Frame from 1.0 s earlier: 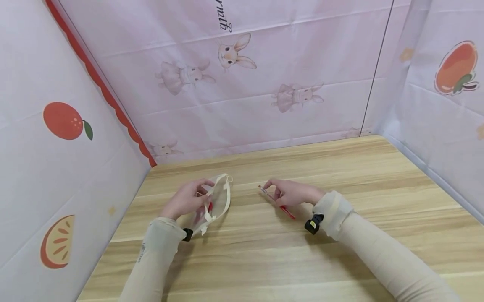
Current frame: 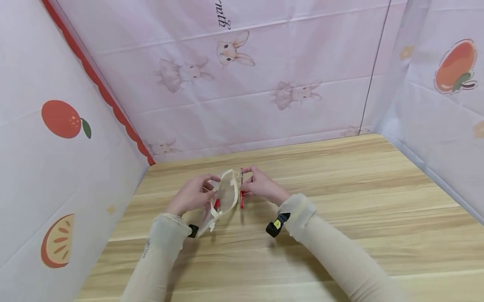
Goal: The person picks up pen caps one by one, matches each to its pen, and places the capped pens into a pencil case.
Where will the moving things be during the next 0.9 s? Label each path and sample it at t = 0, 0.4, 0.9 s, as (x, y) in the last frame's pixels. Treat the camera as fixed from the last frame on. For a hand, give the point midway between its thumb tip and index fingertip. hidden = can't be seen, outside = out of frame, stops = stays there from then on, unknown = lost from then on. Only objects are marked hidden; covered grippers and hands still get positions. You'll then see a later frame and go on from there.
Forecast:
clear pen with red cap: (242, 189) (232, 192) hidden

